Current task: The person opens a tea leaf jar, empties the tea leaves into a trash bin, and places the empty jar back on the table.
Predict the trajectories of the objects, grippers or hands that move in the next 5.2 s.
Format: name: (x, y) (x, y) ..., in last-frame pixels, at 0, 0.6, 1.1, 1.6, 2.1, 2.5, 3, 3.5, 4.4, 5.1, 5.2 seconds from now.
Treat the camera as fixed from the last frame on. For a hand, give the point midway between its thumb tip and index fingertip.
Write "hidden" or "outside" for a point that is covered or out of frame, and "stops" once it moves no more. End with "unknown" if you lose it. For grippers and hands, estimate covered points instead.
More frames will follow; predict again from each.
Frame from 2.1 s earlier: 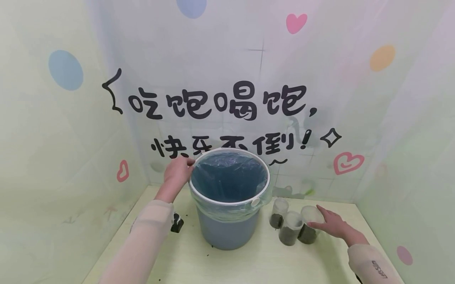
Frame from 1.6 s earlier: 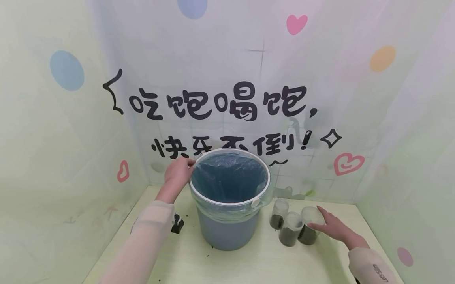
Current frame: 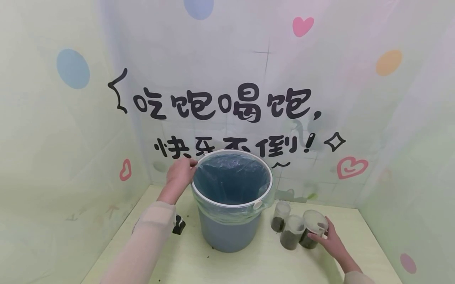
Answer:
large clear tea leaf jar: (312, 231) (312, 231) (312, 231) (312, 231) (312, 231) (312, 232) (312, 231) (312, 231) (316, 232) (321, 227) (322, 225)
clear plastic jar lid: (316, 220) (316, 220) (316, 221) (316, 220) (315, 220) (316, 221) (316, 220) (316, 220) (321, 221) (327, 215) (328, 214)
right hand: (311, 224) (309, 227) (309, 229) (307, 229) (308, 229) (308, 229) (308, 229) (308, 229) (314, 230) (319, 222) (320, 221)

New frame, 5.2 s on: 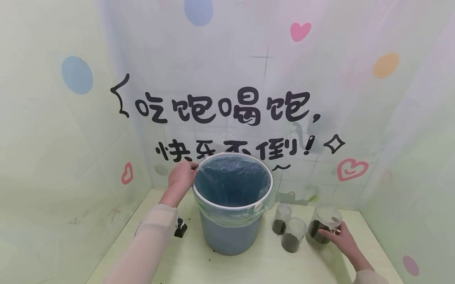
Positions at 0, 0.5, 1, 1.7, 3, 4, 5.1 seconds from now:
large clear tea leaf jar: (323, 227) (328, 219) (330, 211) (330, 202) (318, 185) (308, 174) (293, 166)
clear plastic jar lid: (328, 215) (333, 206) (335, 198) (336, 189) (323, 171) (312, 160) (295, 151)
right hand: (321, 223) (326, 215) (327, 209) (328, 200) (314, 183) (304, 173) (288, 164)

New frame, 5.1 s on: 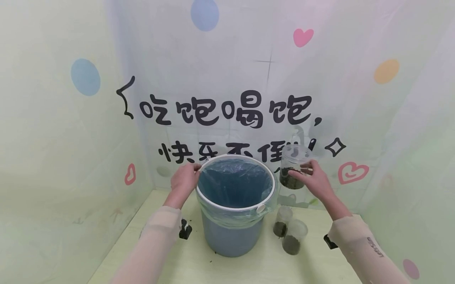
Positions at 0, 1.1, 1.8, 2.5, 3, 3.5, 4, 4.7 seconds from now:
large clear tea leaf jar: (294, 168) (276, 162) (268, 167) (267, 162) (266, 163) stops
clear plastic jar lid: (296, 153) (271, 145) (257, 150) (252, 145) (251, 146) (250, 147) (249, 148) (245, 153)
left hand: (195, 168) (247, 145) (255, 148) (250, 143) (248, 143) (248, 143) (247, 144) (244, 150)
right hand: (290, 166) (272, 156) (259, 162) (267, 159) (267, 158) (270, 159) stops

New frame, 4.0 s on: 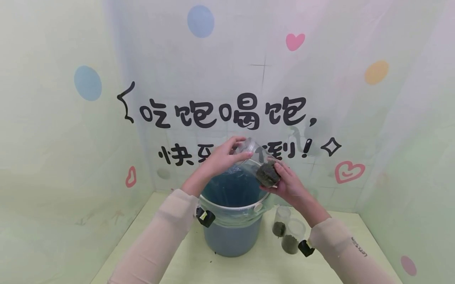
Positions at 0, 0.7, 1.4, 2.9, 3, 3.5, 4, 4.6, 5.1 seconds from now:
large clear tea leaf jar: (260, 164) (260, 166) (261, 167) (258, 172) stops
clear plastic jar lid: (245, 148) (241, 153) (243, 154) (238, 162) (238, 162) (239, 164) stops
left hand: (243, 145) (240, 151) (239, 152) (237, 156) (237, 156) (237, 162) (235, 161) (236, 162) (234, 158)

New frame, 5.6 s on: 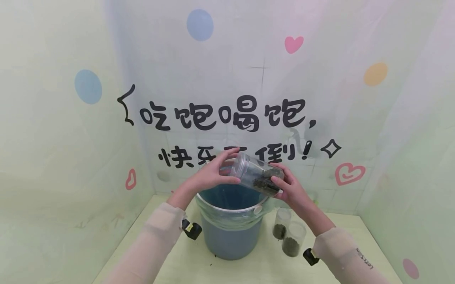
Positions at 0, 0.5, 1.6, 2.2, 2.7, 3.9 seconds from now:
large clear tea leaf jar: (259, 175) (259, 175) (263, 175) (266, 175) (269, 175) (271, 175)
clear plastic jar lid: (238, 167) (236, 167) (208, 166) (186, 163) (171, 167) (154, 205)
left hand: (234, 164) (231, 162) (204, 161) (181, 161) (165, 167) (149, 200)
right hand: (264, 170) (265, 170) (270, 170) (273, 170) (274, 169) (278, 170)

